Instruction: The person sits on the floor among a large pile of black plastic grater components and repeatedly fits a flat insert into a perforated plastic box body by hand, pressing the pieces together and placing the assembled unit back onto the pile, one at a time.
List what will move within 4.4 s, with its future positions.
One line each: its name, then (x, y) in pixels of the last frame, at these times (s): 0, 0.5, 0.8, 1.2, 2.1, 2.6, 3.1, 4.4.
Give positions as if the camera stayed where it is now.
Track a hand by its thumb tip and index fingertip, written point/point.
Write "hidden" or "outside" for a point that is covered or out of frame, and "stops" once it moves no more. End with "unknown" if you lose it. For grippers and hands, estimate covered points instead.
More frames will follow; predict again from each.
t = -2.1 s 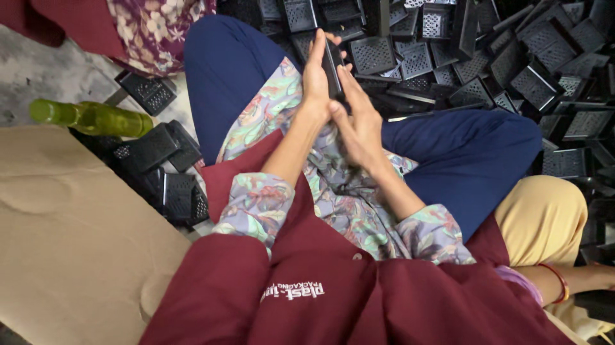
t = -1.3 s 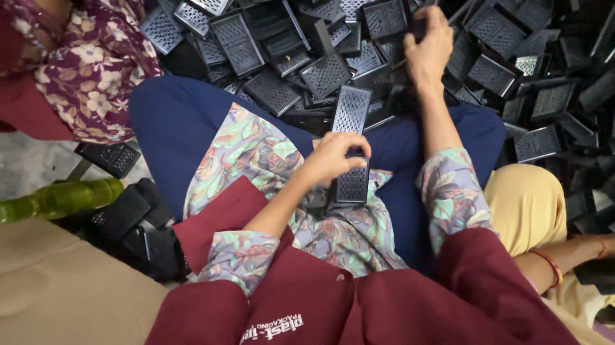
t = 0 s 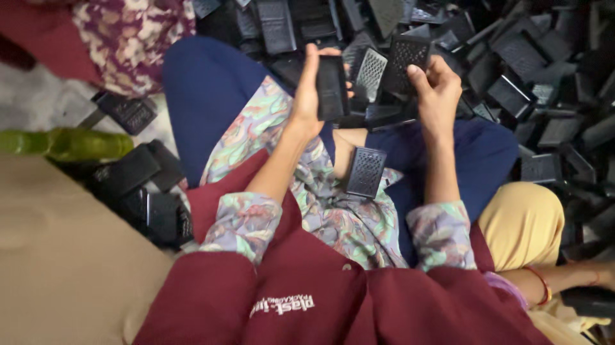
black grater box body: (332, 88) (332, 94) (328, 91) (329, 93) (328, 90) (332, 93) (383, 136) hidden
black perforated grater insert: (406, 65) (350, 85) (334, 86) (334, 86) hidden hidden hidden hidden
left hand: (307, 49)/(337, 55) (316, 56)/(340, 61) (313, 55)/(336, 60) (314, 56)/(335, 62) (313, 67)/(342, 58) (326, 66)/(346, 56) (333, 58)/(356, 54) (314, 72)/(320, 63)
right hand: (403, 71)/(405, 60) (342, 100)/(361, 63) (334, 105)/(342, 76) (337, 102)/(341, 72) (318, 108)/(343, 60) (324, 98)/(344, 58) (360, 158)/(388, 118) (361, 78)/(374, 46)

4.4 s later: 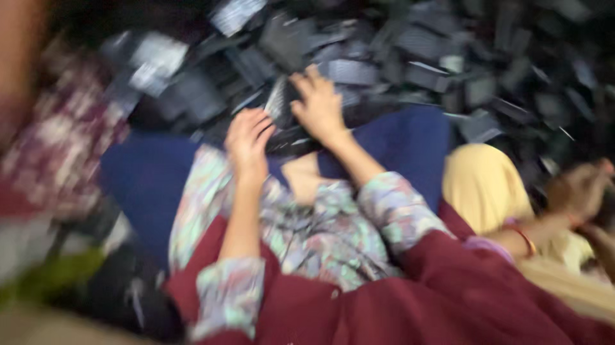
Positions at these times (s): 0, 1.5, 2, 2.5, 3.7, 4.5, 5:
black perforated grater box: hidden (435, 124) (422, 124) (431, 117) (300, 124) (295, 127) (318, 133)
right hand: (296, 107)/(296, 77) (384, 127)/(419, 106) (377, 122)/(399, 104) (388, 127)/(406, 113) (313, 131)/(310, 112) (295, 146)/(301, 108) (339, 115)/(330, 117)

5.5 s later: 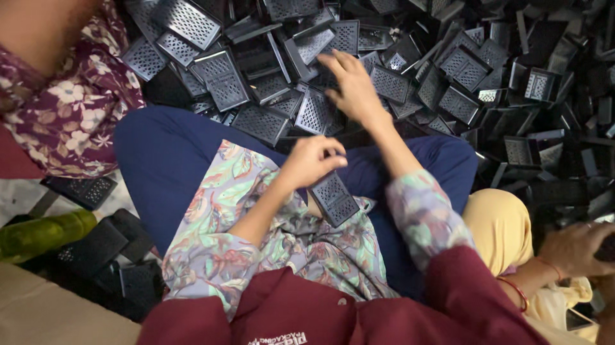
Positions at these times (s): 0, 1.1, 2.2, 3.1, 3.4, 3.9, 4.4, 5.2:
black grater box body: hidden (325, 123) (310, 121) (311, 121) (313, 119) (307, 127) (322, 123) (316, 121)
black perforated grater insert: hidden (375, 84) (314, 121) hidden hidden hidden hidden hidden
left hand: (342, 162)/(340, 154) (325, 113)/(339, 105) (296, 86)/(316, 93) (293, 90)/(317, 97) (296, 90)/(322, 97) (292, 93)/(319, 98) (309, 93)/(327, 98) (299, 91)/(323, 97)
right hand: (328, 92)/(324, 52) (377, 96)/(391, 75) (318, 140)/(324, 105) (314, 139)/(317, 105) (313, 140)/(320, 102) (312, 144)/(318, 104) (322, 130)/(336, 100) (320, 129)/(323, 100)

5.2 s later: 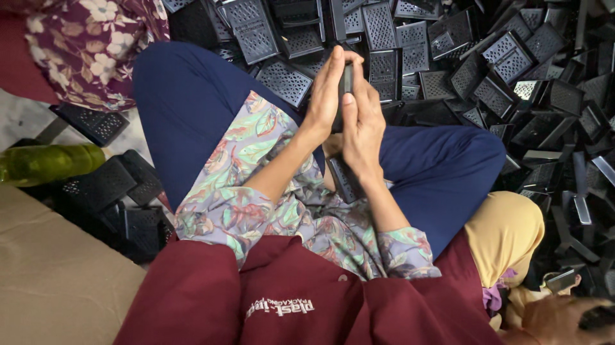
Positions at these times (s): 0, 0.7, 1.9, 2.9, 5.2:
black perforated grater box: (344, 178) (344, 178) (349, 141) (357, 165) hidden
black grater box body: (345, 88) (341, 87) (366, 141) (362, 118) hidden
left hand: (333, 52)/(356, 64) (330, 58)/(342, 56) (359, 117)/(358, 113) (350, 126)/(363, 100) (340, 111)/(346, 112)
right hand: (349, 97)/(358, 66) (340, 101)/(351, 58) (382, 127)/(376, 122) (363, 137)/(372, 106) unknown

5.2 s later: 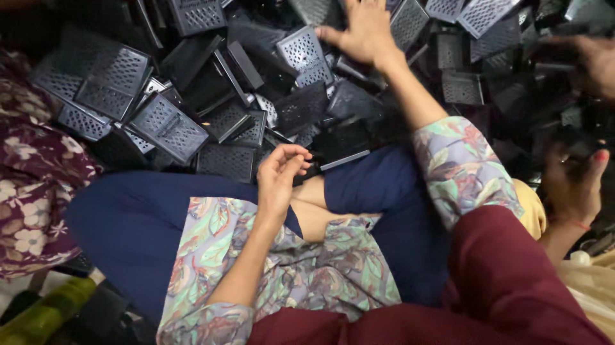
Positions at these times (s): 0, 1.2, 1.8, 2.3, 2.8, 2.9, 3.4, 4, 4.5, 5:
black perforated grater box: hidden (293, 56) (292, 177) (266, 135) hidden hidden hidden hidden hidden hidden
black grater box body: hidden hidden hidden hidden (301, 178) (301, 178) (313, 170) (315, 163) (325, 173) (281, 182)
black perforated grater insert: hidden hidden hidden hidden hidden hidden (368, 79) (326, 100) (336, 123) (291, 155)
left hand: (299, 156)/(305, 154) (289, 152)/(301, 150) (279, 151)/(282, 127) (247, 121)/(251, 91) (250, 116)/(263, 103) (249, 115)/(261, 109) (303, 159)/(298, 146) (325, 146)/(314, 116) (355, 188)/(323, 124) (255, 132)/(286, 117)

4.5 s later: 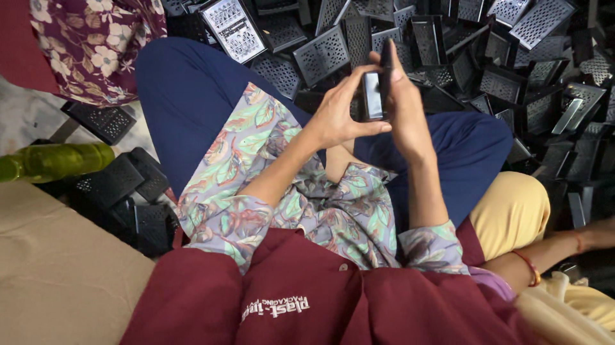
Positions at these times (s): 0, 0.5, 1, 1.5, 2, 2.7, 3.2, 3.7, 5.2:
black grater box body: (373, 96) (335, 89) (330, 84) (333, 88) (328, 93) (350, 170) (352, 164) stops
black perforated grater insert: (386, 69) (342, 82) hidden hidden hidden hidden hidden hidden hidden
black grater box body: (322, 56) (322, 56) (322, 56) (322, 56) (322, 56) (314, 58) (321, 86) (315, 92) hidden
left hand: (386, 128)/(376, 65) (317, 52)/(344, 53) (321, 59)/(343, 59) (321, 57)/(344, 58) (302, 56)/(323, 64) (371, 139)/(361, 131) (291, 58)/(327, 52) (297, 60)/(318, 57) outside
right hand: (390, 77)/(387, 48) (349, 104)/(355, 67) (330, 101)/(343, 61) (335, 109)/(346, 71) (324, 114)/(343, 71) (326, 82)/(319, 32) (349, 79)/(349, 65) (367, 80)/(368, 77) (350, 124)/(358, 75)

